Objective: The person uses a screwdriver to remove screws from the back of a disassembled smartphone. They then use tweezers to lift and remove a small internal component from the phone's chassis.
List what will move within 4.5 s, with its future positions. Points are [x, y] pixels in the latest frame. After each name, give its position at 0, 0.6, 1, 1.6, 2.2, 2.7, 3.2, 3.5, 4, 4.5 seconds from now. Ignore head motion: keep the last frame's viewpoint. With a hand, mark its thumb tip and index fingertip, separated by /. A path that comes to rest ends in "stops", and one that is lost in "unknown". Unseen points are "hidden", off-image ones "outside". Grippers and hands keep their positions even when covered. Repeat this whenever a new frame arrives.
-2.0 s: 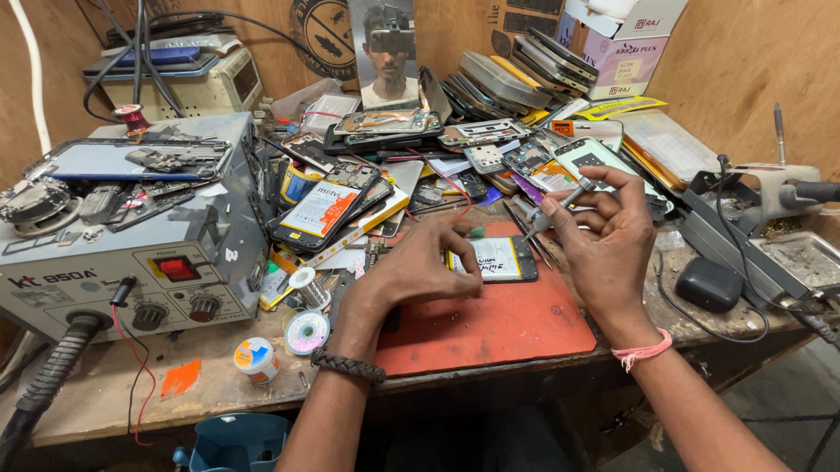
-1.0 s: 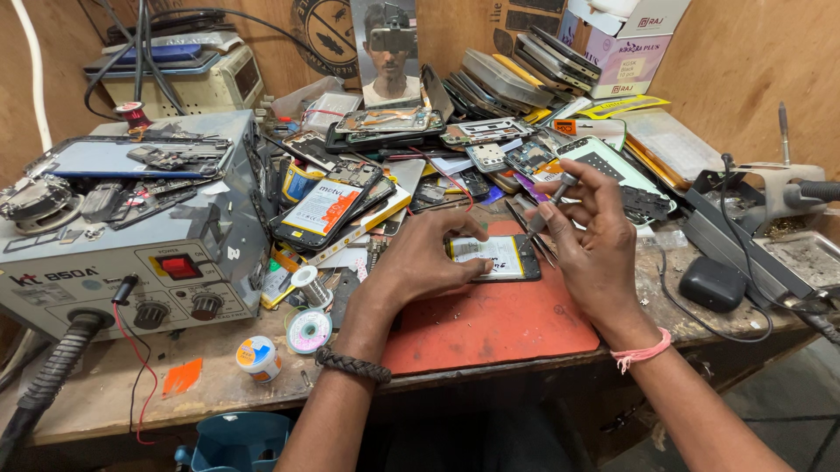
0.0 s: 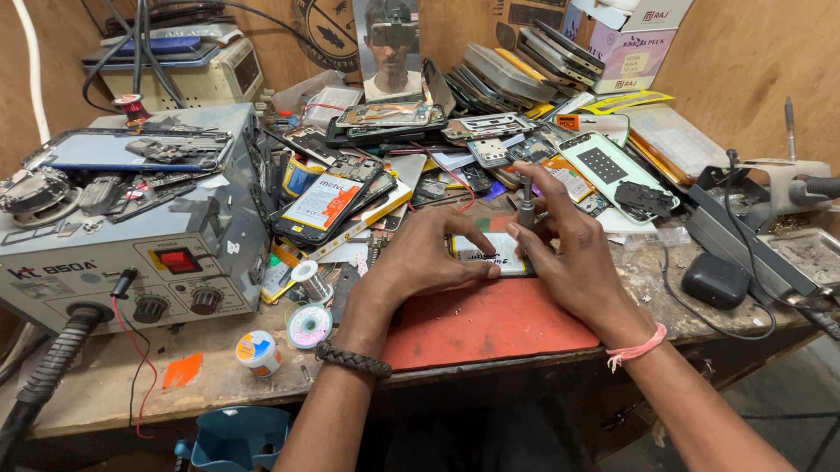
small silver screwdriver: [526, 212] [540, 207] [612, 180] [540, 226] [525, 247] [553, 228] [479, 215] [486, 210] [490, 201] [490, 201]
small black phone speaker module: hidden hidden hidden hidden [500, 228] [500, 211] [452, 197] [451, 213] stops
left hand: [494, 277]/[481, 256] [493, 277]/[481, 253] [493, 277]/[481, 254] [493, 278]/[483, 255] [485, 221]/[468, 229] [473, 221]/[478, 209] [444, 201]/[445, 198] [457, 220]/[461, 206] [459, 212]/[457, 204] [469, 215]/[468, 201]
right hand: [511, 232]/[521, 163] [523, 219]/[542, 157] [599, 182]/[608, 165] [543, 251]/[563, 237] [537, 251]/[520, 231] [534, 227]/[548, 241] [504, 222]/[487, 207] [517, 212]/[520, 192] [540, 216]/[542, 203] [525, 223]/[544, 223]

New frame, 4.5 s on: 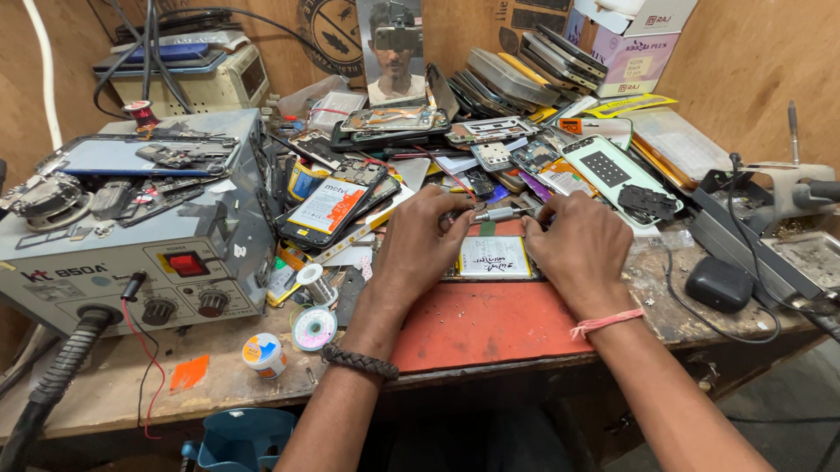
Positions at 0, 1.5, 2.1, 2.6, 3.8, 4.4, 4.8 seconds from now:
metal tweezers: hidden [526, 211] [561, 166] [532, 190] [540, 215] stops
left hand: [471, 217]/[471, 203] [475, 236]/[474, 224] [476, 237]/[473, 225] [471, 234]/[474, 221] [461, 220]/[454, 214] stops
right hand: [528, 224]/[547, 224] [528, 218]/[537, 215] [540, 182]/[558, 188] [505, 197]/[512, 203] [489, 216]/[488, 208] stops

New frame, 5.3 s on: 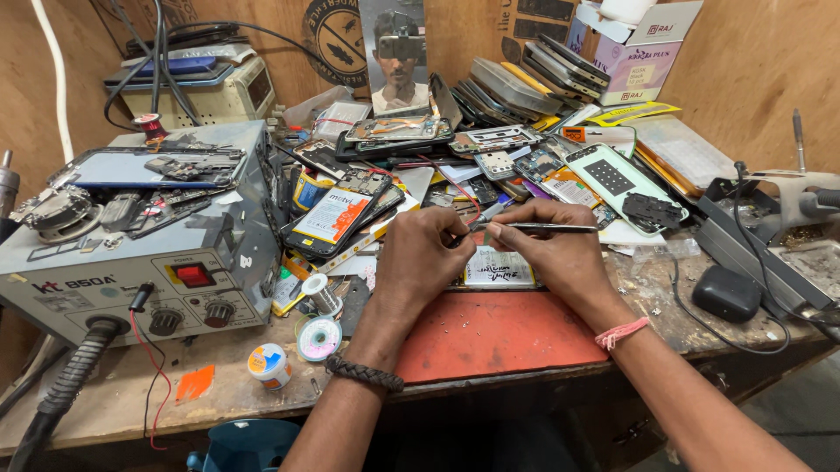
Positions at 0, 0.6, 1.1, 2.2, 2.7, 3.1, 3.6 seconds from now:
metal tweezers: [545, 227] [545, 224] [544, 230] [554, 225] [549, 226] [549, 222] [569, 206]
left hand: [469, 237]/[462, 234] [470, 238]/[465, 232] [470, 241]/[464, 235] [471, 238]/[469, 232] [475, 229]/[473, 220] [474, 229]/[474, 218] [468, 229]/[467, 212]
right hand: [496, 229]/[495, 223] [498, 226]/[498, 222] [498, 231]/[498, 228] [505, 227]/[507, 224] [500, 231]/[500, 219] [501, 227]/[498, 217] [532, 206]/[537, 198]

